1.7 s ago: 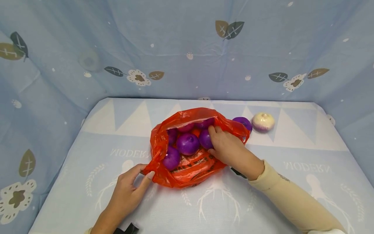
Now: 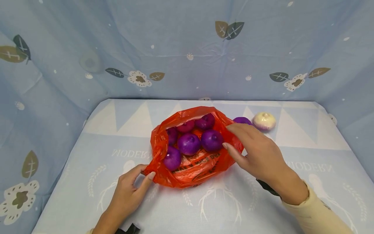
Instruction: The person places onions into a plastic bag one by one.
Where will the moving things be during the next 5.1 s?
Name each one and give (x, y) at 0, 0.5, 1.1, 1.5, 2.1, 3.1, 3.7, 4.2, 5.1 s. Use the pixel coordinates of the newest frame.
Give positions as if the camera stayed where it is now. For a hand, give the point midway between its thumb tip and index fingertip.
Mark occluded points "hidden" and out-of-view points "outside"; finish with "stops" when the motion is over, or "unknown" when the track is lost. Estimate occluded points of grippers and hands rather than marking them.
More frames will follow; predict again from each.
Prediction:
right hand: (224, 136) (245, 120) (257, 115) (258, 117) (259, 117) (261, 122) stops

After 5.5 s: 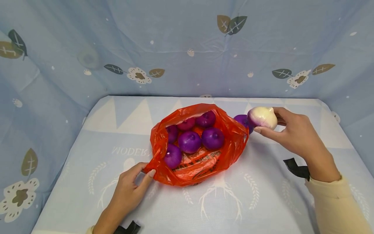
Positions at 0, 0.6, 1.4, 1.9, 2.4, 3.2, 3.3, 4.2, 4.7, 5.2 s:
white onion: (262, 119) (237, 134) (189, 156) (186, 165) stops
right hand: (261, 123) (236, 137) (187, 158) (182, 167) (184, 169) (198, 155) (203, 152) (237, 130) (250, 117) (241, 124)

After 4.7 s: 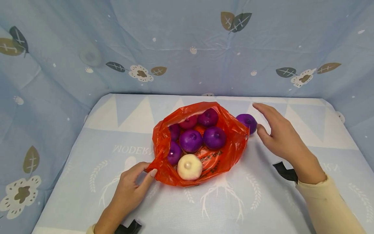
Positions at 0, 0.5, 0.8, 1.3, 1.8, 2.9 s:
purple onion: (247, 124) (247, 124) (246, 122) (248, 123) (254, 116) (211, 156)
right hand: (253, 117) (244, 124) (244, 124) (246, 123) (253, 117) (209, 157)

